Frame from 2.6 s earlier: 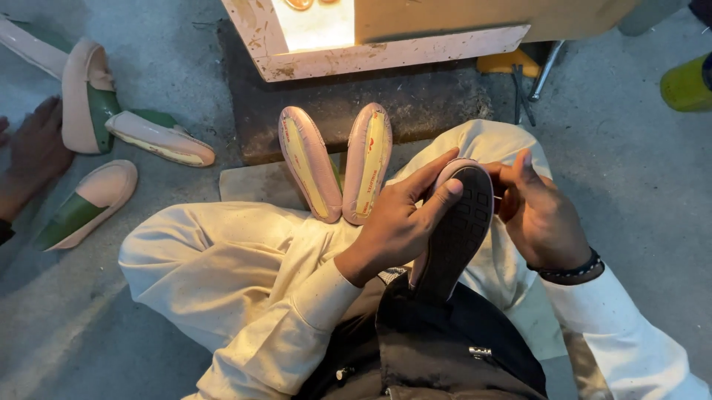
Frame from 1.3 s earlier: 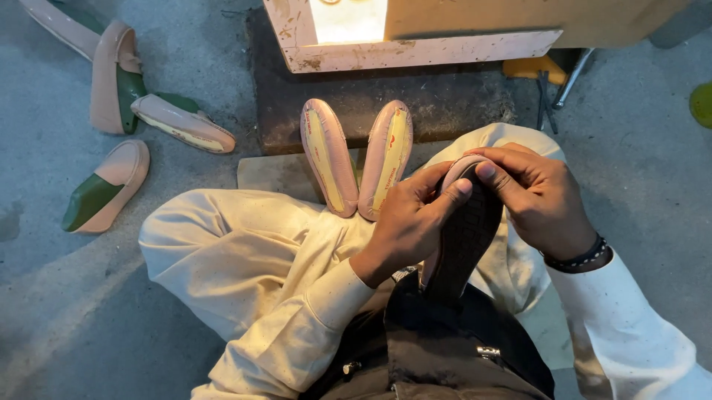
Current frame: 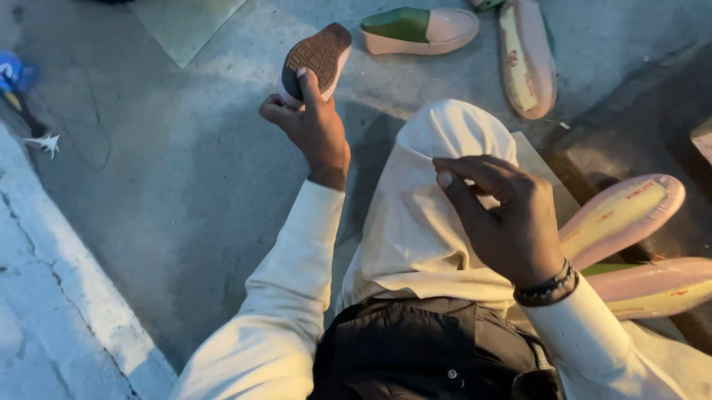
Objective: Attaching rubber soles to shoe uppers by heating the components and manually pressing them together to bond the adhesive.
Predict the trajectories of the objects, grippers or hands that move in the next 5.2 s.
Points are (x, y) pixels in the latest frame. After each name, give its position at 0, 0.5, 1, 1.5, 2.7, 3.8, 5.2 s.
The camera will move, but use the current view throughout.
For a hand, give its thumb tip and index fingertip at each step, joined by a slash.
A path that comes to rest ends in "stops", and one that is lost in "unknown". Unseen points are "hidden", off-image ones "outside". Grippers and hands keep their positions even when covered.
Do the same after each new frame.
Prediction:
pink loafer with dark sole: (316, 64) (298, 81) (304, 88) (304, 88) hidden hidden hidden
pink shoe upper on green last: (651, 288) (651, 288) (651, 288) (651, 288) (641, 297) outside outside
left hand: (303, 75)/(291, 99) (347, 109)/(322, 119) (604, 139)/(619, 125) outside outside outside outside
right hand: (445, 177)/(436, 166) (358, 98)/(349, 91) (632, 115)/(626, 101) outside outside outside outside

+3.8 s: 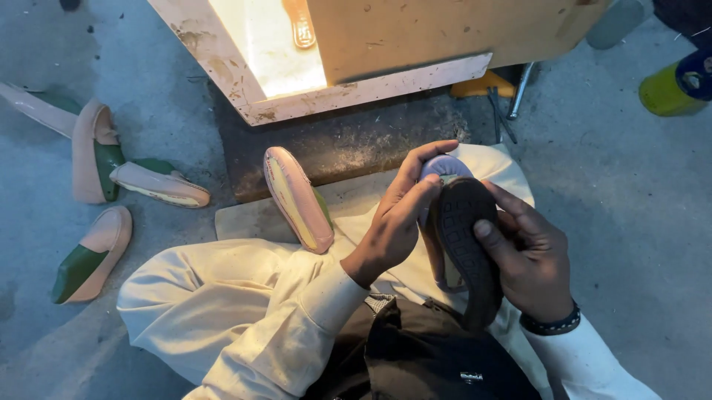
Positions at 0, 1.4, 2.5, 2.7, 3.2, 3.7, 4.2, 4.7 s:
pink shoe upper on green last: (443, 220) (442, 230) (458, 236) (456, 235) (456, 235) (453, 237) stops
dark rubber sole: (469, 250) (460, 254) (483, 244) (477, 244) (470, 243) (465, 242) (456, 261) (458, 263)
left hand: (438, 177)/(452, 141) (451, 192)/(458, 173) (439, 295)/(435, 231) (437, 293)/(432, 231) (435, 295)/(431, 234) (437, 302)/(435, 236) (476, 272)/(459, 185) (465, 244)/(455, 192)
right hand: (483, 227)/(489, 185) (465, 237)/(477, 191) (518, 219)/(545, 187) (513, 217)/(545, 192) (500, 213)/(525, 187) (503, 203)/(513, 178) (481, 255)/(486, 243) (471, 245)/(481, 235)

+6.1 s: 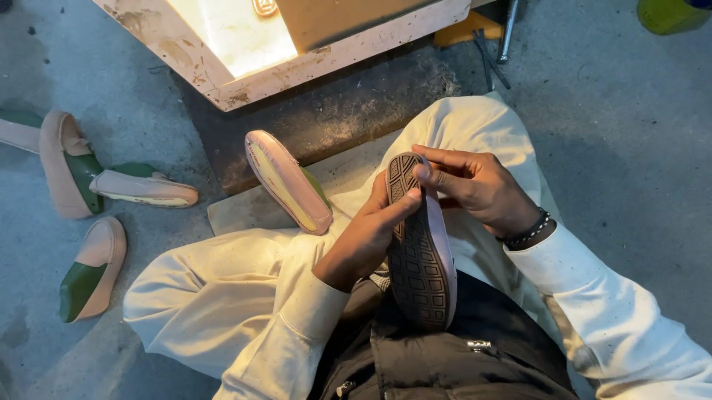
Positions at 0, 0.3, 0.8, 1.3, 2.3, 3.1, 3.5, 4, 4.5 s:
pink shoe upper on green last: (429, 240) (431, 241) (440, 210) (431, 209) (410, 231) (410, 233) (416, 236) (432, 240) (444, 238)
dark rubber sole: (418, 242) (421, 244) (429, 211) (423, 209) (403, 234) (404, 237) (412, 242) (424, 246) (445, 247)
left hand: (416, 191)/(406, 163) (424, 214)/(415, 183) (444, 219)/(432, 187) (464, 227)/(430, 200) (406, 237)/(378, 173) (417, 232)/(395, 186) (405, 216)/(400, 180) (376, 172)/(404, 168) (399, 159)/(409, 202)
right hand: (418, 166)/(412, 147) (420, 183)/(421, 149) (448, 285)/(470, 204) (449, 255)/(459, 217) (430, 273)/(441, 246) (419, 254)/(433, 243) (420, 245)/(428, 202) (425, 189)/(421, 194) (421, 141)/(446, 191)

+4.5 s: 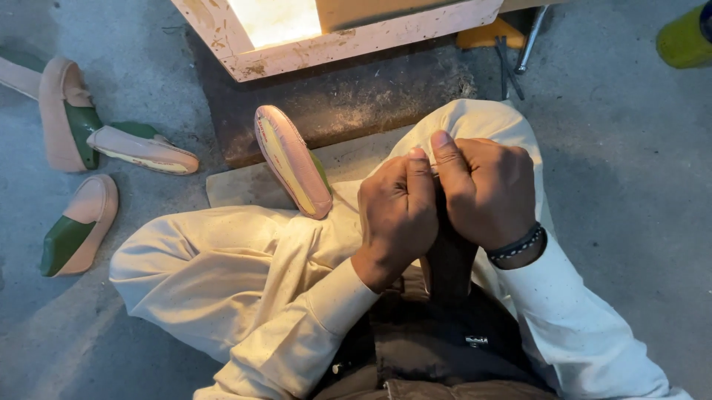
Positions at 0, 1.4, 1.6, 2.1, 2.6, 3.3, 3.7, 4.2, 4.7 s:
pink shoe upper on green last: (447, 233) (426, 227) (405, 229) (254, 245) (39, 304) (60, 338) stops
dark rubber sole: (447, 242) (434, 233) (416, 233) (295, 238) (64, 277) (69, 330) stops
dark rubber sole: hidden hidden hidden hidden hidden hidden hidden outside (300, 47)
left hand: (417, 147)/(420, 192) (419, 182)/(443, 162) (413, 213)/(411, 165) (227, 246)/(224, 233) outside/(34, 381) (50, 317)/(55, 305) (243, 109)/(238, 85) outside (314, 117)/(307, 112)
right hand: (440, 133)/(457, 187) (457, 181)/(430, 164) (417, 177)/(400, 162) (281, 241)/(260, 204) (99, 345)/(74, 335) (53, 304)/(41, 306) (247, 83)/(239, 81) (323, 38)/(320, 33) (297, 79)/(303, 69)

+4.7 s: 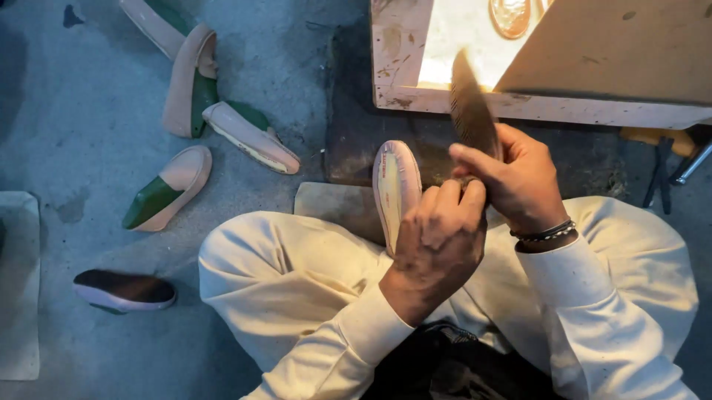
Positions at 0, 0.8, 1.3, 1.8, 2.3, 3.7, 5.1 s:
pink shoe upper on green last: (397, 194) (551, 350) (624, 389) (618, 387) (606, 390) (626, 364) (605, 345)
dark rubber sole: (473, 117) outside outside outside outside (649, 392) (618, 369)
left hand: (475, 207)/(472, 200) (582, 314)/(538, 259) (616, 324)/(651, 291) (649, 360)/(662, 315) (654, 367)/(652, 332) outside/(584, 347) outside/(568, 342)
right hand: (455, 148)/(464, 138) outside (648, 397)/(678, 356) (642, 396)/(672, 351) outside/(657, 358) (698, 376)/outside (685, 338)/(706, 318)

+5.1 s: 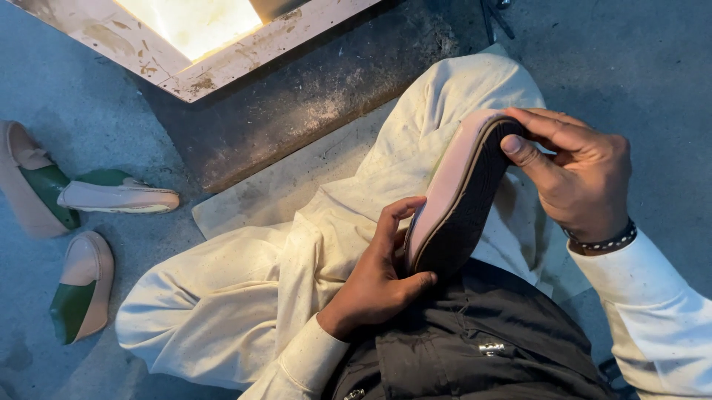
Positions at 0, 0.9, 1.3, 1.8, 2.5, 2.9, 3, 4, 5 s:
pink shoe upper on green last: (451, 187) (456, 207) (442, 234) (429, 233) (445, 215) (471, 228) (485, 221) (431, 226) (448, 234)
dark rubber sole: (467, 200) (467, 242) (436, 244) (415, 235) (436, 216) (465, 228) (498, 241) (425, 233) (444, 244)
left hand: (432, 276)/(423, 203) (460, 215)/(441, 146) (400, 160)/(433, 118) (427, 213)/(408, 190) (485, 237)/(452, 206) (495, 281)/(478, 182) (472, 310)/(482, 177) (438, 227)/(405, 174) (387, 179)/(403, 213)
right hand: (504, 140)/(513, 112) (485, 209)/(497, 204) (452, 190)/(451, 125) (452, 168)/(432, 156) (468, 265)/(477, 204) (527, 191)/(515, 162) (544, 204)/(557, 112) (437, 247)/(448, 198) (482, 176)/(450, 168)

